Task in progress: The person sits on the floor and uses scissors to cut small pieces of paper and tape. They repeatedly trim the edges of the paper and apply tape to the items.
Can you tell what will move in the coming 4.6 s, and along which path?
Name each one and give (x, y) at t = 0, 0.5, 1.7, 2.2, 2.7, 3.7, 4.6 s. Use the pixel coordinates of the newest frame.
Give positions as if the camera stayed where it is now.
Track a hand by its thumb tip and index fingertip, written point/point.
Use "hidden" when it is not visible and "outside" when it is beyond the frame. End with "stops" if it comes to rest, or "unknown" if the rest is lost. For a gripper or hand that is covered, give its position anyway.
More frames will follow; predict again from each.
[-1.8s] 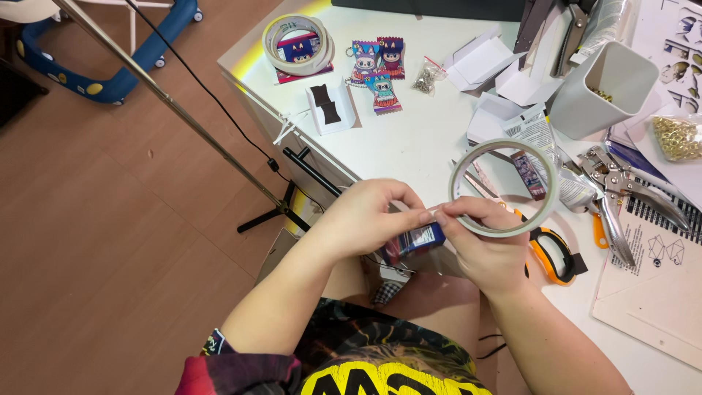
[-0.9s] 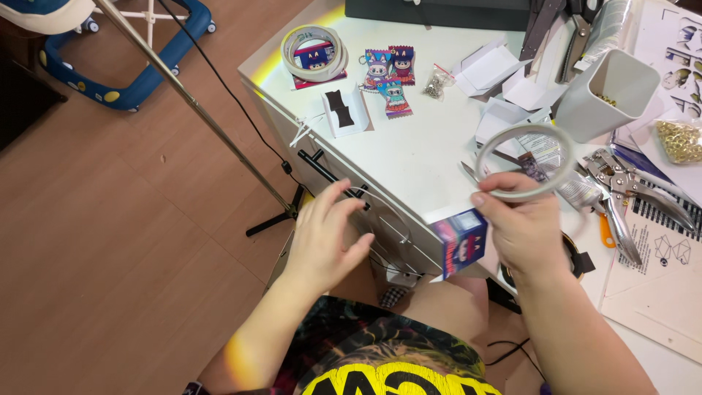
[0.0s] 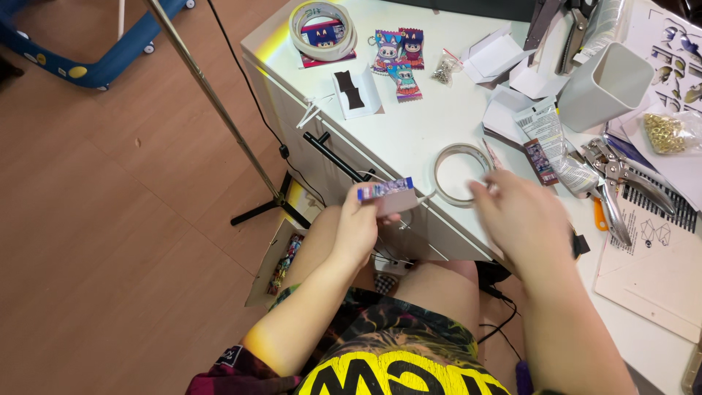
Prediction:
orange and black scissors: (494, 165) (522, 210) (435, 260) (434, 259) (435, 260) (436, 259) (427, 264)
navy printed paper sleeve: (388, 196) (387, 179) (390, 176) (389, 174) (391, 173) (393, 175) (382, 177)
left hand: (375, 198)/(380, 187) (376, 194)/(379, 178) (386, 199)/(382, 172) (386, 199)/(376, 168) (387, 199)/(377, 166) (390, 202)/(379, 169) (378, 195)/(335, 166)
right hand: (474, 183)/(488, 183) (529, 253)/(548, 219) (435, 293)/(416, 266) (434, 290)/(420, 270) (436, 292)/(420, 271) (431, 288)/(421, 268) (423, 298)/(411, 264)

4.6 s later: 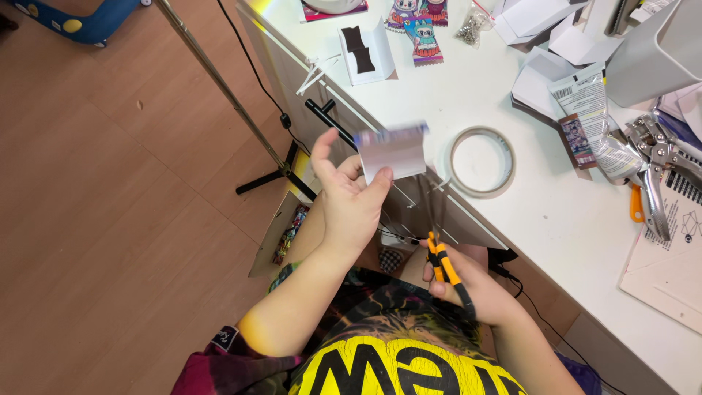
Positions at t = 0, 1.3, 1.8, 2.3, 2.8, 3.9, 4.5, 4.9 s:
orange and black scissors: (437, 248) (437, 254) (453, 246) stops
navy printed paper sleeve: (393, 153) (437, 145) (443, 176) (446, 184) stops
left hand: (387, 172)/(339, 137) (439, 157)/(444, 136) (439, 190)/(436, 197) (442, 196)/(434, 209) (442, 198)/(436, 208) stops
right hand: (430, 284)/(419, 246) (434, 288)/(429, 247) (437, 296)/(432, 237) (436, 295)/(432, 236) (436, 295)/(426, 242) (430, 289)/(432, 248) (429, 284)/(435, 244) (427, 281)/(437, 245)

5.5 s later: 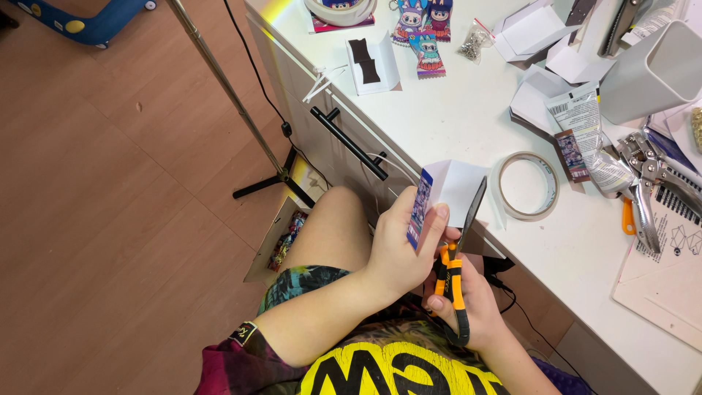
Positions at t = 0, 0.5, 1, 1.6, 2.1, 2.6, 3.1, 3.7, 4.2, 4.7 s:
orange and black scissors: (452, 255) (455, 274) (442, 267) (452, 260) (441, 275) (449, 268) (450, 282) (452, 274) stops
navy printed paper sleeve: (446, 195) (445, 227) (427, 208) (416, 198) (413, 196) (429, 218) (412, 205) (437, 238) (439, 243) (441, 241)
left hand: (445, 209)/(438, 217) (392, 202)/(395, 124) (426, 184)/(420, 195) (412, 169)/(409, 178) (409, 171)/(400, 181) (431, 192)/(419, 201) (410, 178)/(399, 190) (439, 212)/(426, 222) (443, 216)/(432, 228) (444, 216)/(434, 226)
right hand: (429, 295)/(430, 258) (425, 295)/(433, 255) (426, 307)/(422, 262) (446, 313)/(428, 256) (440, 326)/(418, 274) (443, 321)/(423, 264) (453, 333)/(426, 277) (442, 315)/(429, 285) (437, 307)/(429, 274) (434, 303)/(435, 280)

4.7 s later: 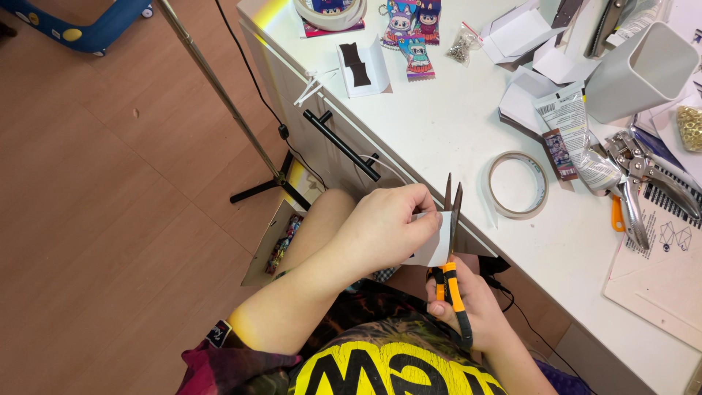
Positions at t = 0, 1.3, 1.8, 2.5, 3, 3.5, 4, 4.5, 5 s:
orange and black scissors: (449, 270) (457, 277) (436, 263) (408, 275) (478, 254) (574, 224) (569, 226) (585, 218) (579, 209)
navy printed paper sleeve: (433, 240) (646, 149) (642, 137) stops
thin white tape offcut: hidden hidden (433, 235) (316, 93) (314, 76) (312, 84) (310, 91) stops
left hand: (435, 215)/(426, 225) (624, 142)/(624, 136) (443, 220)/(405, 221) (316, 102)/(294, 45) (322, 76)/(287, 31) (374, 80)/(363, 52) (503, 109)/(510, 118) (540, 88)/(525, 96) (537, 63)/(542, 66)
right hand: (428, 301)/(429, 280) (428, 303)/(429, 266) (416, 297)/(436, 255) (408, 307)/(417, 262) (456, 290)/(478, 244) (564, 264)/(585, 226) (560, 267)/(574, 228) (572, 264)/(580, 220) (561, 251)/(580, 217)

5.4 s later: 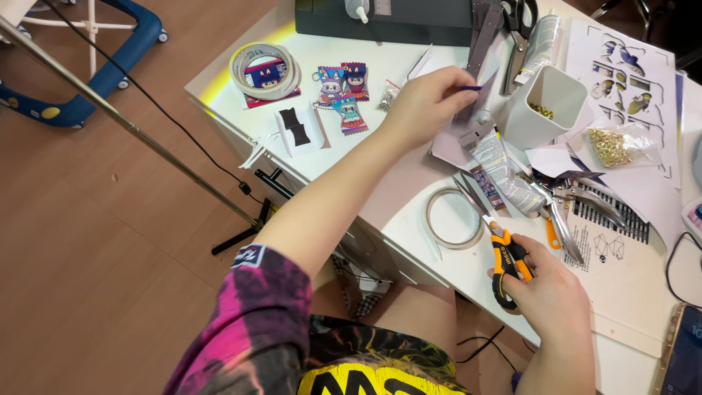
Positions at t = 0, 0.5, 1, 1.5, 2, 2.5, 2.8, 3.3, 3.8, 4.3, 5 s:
blue cartoon paper sleeve: (474, 99) (420, 213) (419, 260) (431, 303) (392, 259) (383, 252) (379, 247) (397, 280) (363, 251) (359, 242) (405, 137)
dark printed paper sleeve: (487, 187) (487, 187) (487, 187) (487, 187) (487, 187) (468, 191) (426, 248) (399, 250) (364, 223) (355, 212) (404, 142)
silver glue tube: (502, 169) (502, 169) (502, 169) (502, 169) (502, 169) (502, 169) (502, 169) (502, 169) (502, 169) (496, 153) (488, 131)
left hand: (471, 95)/(473, 94) (375, 196)/(387, 186) (374, 235)/(381, 234) (384, 282)/(393, 282) (357, 243)/(358, 250) (357, 234)/(356, 244) (353, 238)/(356, 235) (360, 266)/(365, 265) (339, 232)/(334, 215) (334, 234)/(332, 221) (390, 157)/(394, 154)
right hand: (505, 278)/(513, 242) (512, 280)/(510, 238) (520, 272)/(515, 235) (458, 284)/(455, 287) (483, 213)/(503, 200) (482, 213)/(485, 205) (451, 262)/(458, 260) (439, 262)/(439, 258) (452, 168)/(463, 149) (477, 143)/(478, 148) (494, 182)/(483, 153)

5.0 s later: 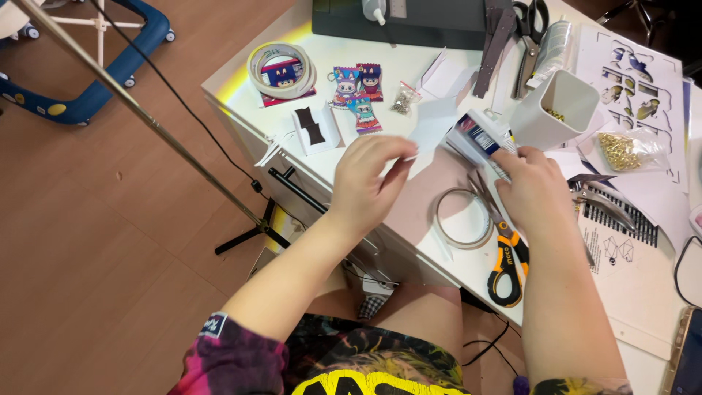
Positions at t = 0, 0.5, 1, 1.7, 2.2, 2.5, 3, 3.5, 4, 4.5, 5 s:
blue cartoon paper sleeve: (422, 137) (483, 129) (465, 130) (477, 132) stops
dark printed paper sleeve: (422, 143) (484, 136) (470, 140) hidden hidden hidden hidden hidden hidden hidden hidden
teal cartoon paper sleeve: (445, 75) (445, 75) (445, 75) (445, 75) (468, 78) (468, 87) (396, 153) (396, 253) (421, 267) (413, 263) (393, 290)
silver glue tube: (502, 134) (563, 137) (564, 140) (517, 142) (519, 145) (518, 146) (511, 171) stops
folded white-backed paper sleeve: (474, 137) (464, 155) stops
left hand: (409, 157)/(413, 153) (480, 144)/(487, 146) (460, 152)/(464, 152) (454, 121)/(462, 106) (456, 96)/(457, 73) (463, 85)/(463, 86) (369, 136)/(381, 123) (378, 244)/(377, 222) (399, 262)/(398, 228) (382, 242)/(386, 232) (379, 251)/(382, 230)
right hand: (505, 184)/(494, 155) (536, 170)/(538, 127) (533, 171)/(539, 128) (508, 175)/(496, 157) (499, 175)/(499, 154) (495, 174)/(499, 154) (495, 177)/(499, 166) (430, 245)/(422, 245) (442, 248)/(444, 263) (464, 212)/(448, 236) (433, 230)/(446, 250)

